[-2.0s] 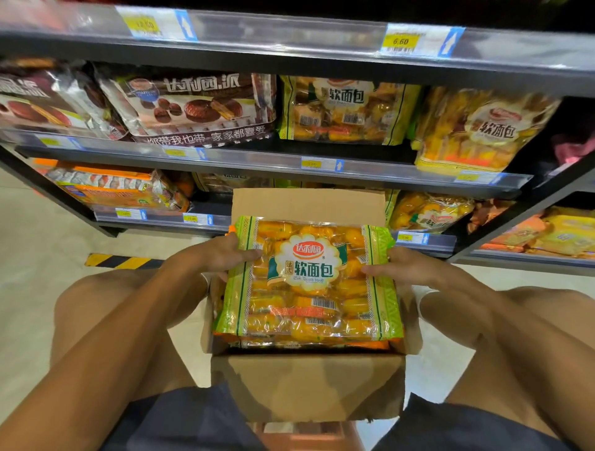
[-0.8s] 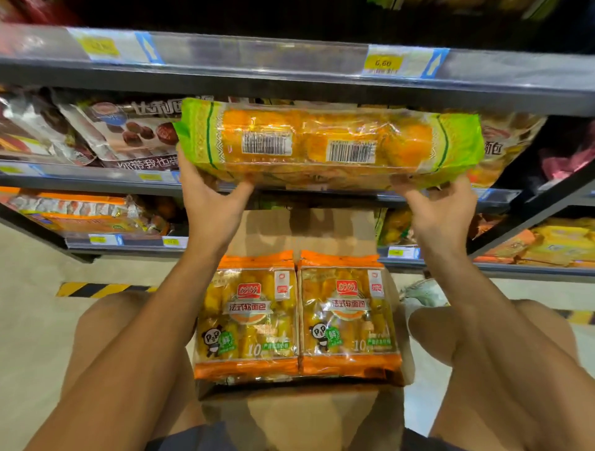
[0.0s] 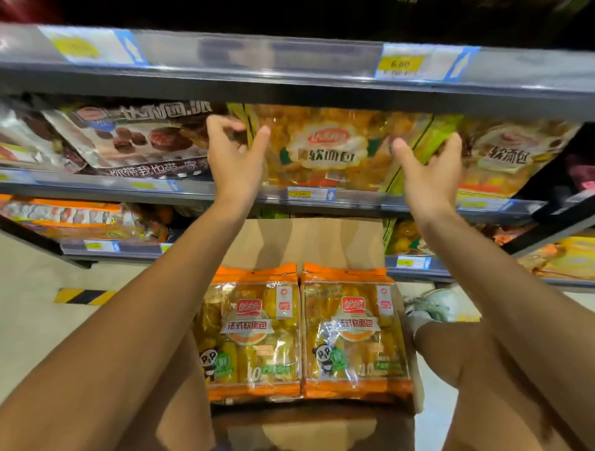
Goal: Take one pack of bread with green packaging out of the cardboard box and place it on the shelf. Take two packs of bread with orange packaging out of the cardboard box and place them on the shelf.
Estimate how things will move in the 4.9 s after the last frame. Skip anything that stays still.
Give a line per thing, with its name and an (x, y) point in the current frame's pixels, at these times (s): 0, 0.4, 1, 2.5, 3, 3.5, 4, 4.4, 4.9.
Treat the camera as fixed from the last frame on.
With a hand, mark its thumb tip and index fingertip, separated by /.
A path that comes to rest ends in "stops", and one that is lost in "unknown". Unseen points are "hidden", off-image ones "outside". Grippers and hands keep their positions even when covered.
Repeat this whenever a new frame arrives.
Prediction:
orange bread pack: (249, 332) (249, 332) (249, 332) (249, 332) (249, 332) (249, 332) (251, 329) (240, 314) (242, 314)
orange bread pack: (355, 330) (355, 330) (355, 330) (355, 330) (355, 330) (355, 330) (356, 329) (345, 316) (343, 327)
left hand: (264, 132)/(240, 127) (278, 144)/(265, 137) (289, 161)/(280, 138) (299, 161)/(293, 145) (277, 202)/(286, 173) unknown
right hand: (397, 138)/(440, 133) (387, 154)/(414, 145) (372, 170)/(386, 148) (359, 166)/(374, 159) (375, 198)/(370, 168) (385, 308)/(383, 297) (370, 308)/(374, 305) (361, 307)/(360, 277) (347, 329)/(347, 315)

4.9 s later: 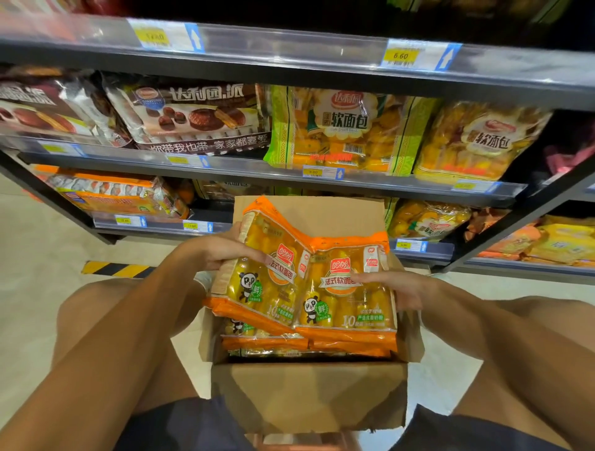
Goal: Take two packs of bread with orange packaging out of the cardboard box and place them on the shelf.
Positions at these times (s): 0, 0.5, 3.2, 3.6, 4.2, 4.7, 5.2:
orange bread pack: (262, 267) (285, 187) hidden hidden outside outside outside
orange bread pack: (348, 286) (406, 197) hidden hidden outside outside outside
left hand: (273, 268)/(266, 234) (281, 197)/(278, 169) unknown
right hand: (352, 279)/(351, 273) (412, 204)/(420, 176) unknown

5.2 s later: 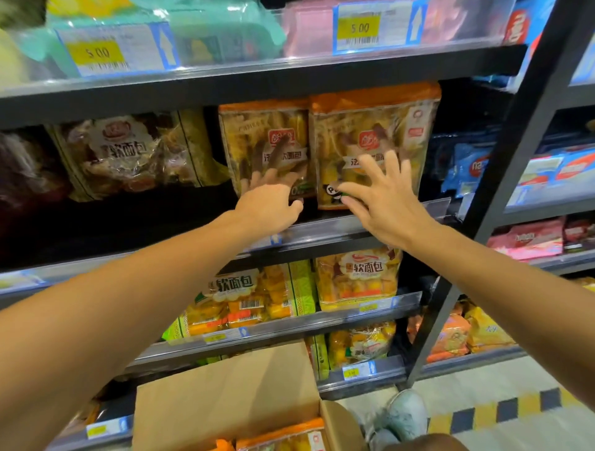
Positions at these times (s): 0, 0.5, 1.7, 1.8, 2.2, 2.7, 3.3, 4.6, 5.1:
orange bread pack: (372, 145) (365, 142) (367, 136) (368, 137) (341, 146) stops
orange bread pack: (219, 446) (219, 446) (219, 446) (219, 446) (219, 446) (219, 446) (219, 446) outside outside
orange bread pack: (282, 439) (282, 439) (282, 439) (282, 439) (282, 439) (282, 439) (282, 439) outside outside
left hand: (302, 199)/(293, 181) (274, 209)/(284, 178) (302, 185)/(310, 142) (305, 180)/(311, 144) (276, 196)/(270, 165) (174, 425)/(179, 372) outside outside outside
right hand: (347, 196)/(343, 186) (345, 182)/(345, 158) (337, 156)/(337, 136) (343, 161)/(349, 148) (325, 188)/(328, 157) (221, 419)/(227, 369) outside outside outside

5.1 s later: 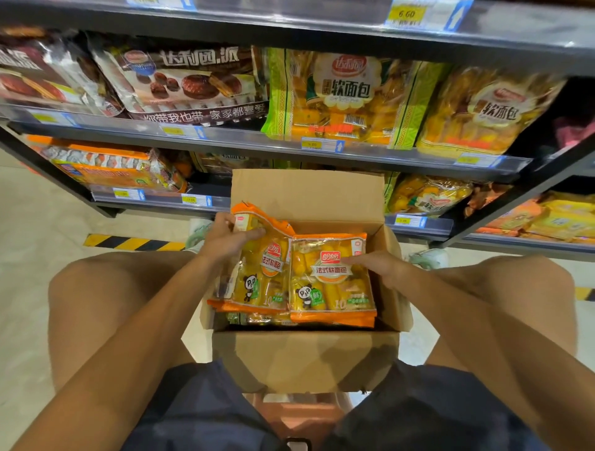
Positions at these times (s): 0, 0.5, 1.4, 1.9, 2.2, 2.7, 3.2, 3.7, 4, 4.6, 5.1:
orange bread pack: (256, 263) (250, 262) (293, 120) outside outside outside outside outside outside outside outside
orange bread pack: (332, 277) (322, 276) (433, 145) outside outside outside outside outside outside outside outside
left hand: (266, 231)/(242, 223) (275, 252)/(250, 235) (288, 145)/(262, 97) outside outside outside outside outside outside outside outside
right hand: (335, 260)/(347, 256) (328, 251)/(343, 254) (468, 154)/(491, 116) outside outside outside outside outside outside outside outside

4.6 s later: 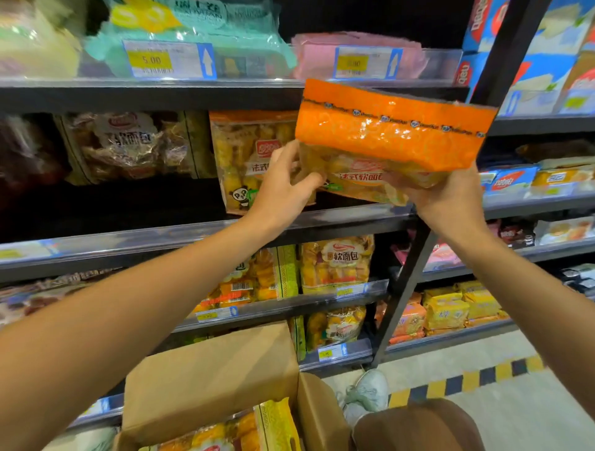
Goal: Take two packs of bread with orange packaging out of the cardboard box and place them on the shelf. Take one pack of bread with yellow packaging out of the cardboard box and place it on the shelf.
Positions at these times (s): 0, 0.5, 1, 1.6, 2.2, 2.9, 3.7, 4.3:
orange bread pack: (253, 162) (253, 162) (253, 162) (264, 155) (267, 155) (268, 166) stops
orange bread pack: (390, 144) (387, 149) (372, 156) (362, 154) (363, 153) (360, 166) stops
yellow bread pack: (232, 432) (232, 432) (232, 432) (232, 432) (232, 432) (232, 432) (232, 432) outside
left hand: (323, 173)/(315, 142) (328, 156)/(324, 154) (328, 168)/(323, 165) (281, 191)/(284, 166) (263, 174)/(301, 148) (248, 227)/(254, 186) (169, 447)/(169, 404) outside/(157, 449)
right hand: (384, 169)/(425, 131) (386, 163)/(429, 137) (357, 176)/(377, 143) (338, 182)/(345, 164) (321, 161)/(337, 150) (315, 223)/(314, 188) (240, 413)/(243, 381) (250, 438)/(278, 399)

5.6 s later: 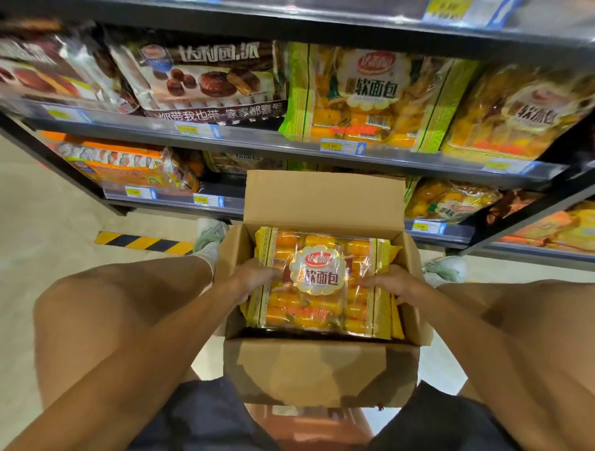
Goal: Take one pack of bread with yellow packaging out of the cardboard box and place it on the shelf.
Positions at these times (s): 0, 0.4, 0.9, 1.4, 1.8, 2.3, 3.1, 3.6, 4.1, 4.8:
yellow bread pack: (321, 282) (320, 234) (294, 26) outside outside outside outside outside outside outside
left hand: (286, 273)/(278, 264) (261, 224)/(251, 214) (172, 55)/(159, 40) outside outside outside outside outside outside (280, 2)/outside
right hand: (353, 281)/(365, 271) (370, 237)/(385, 223) (405, 60)/(428, 38) outside outside outside outside outside outside (357, 22)/outside

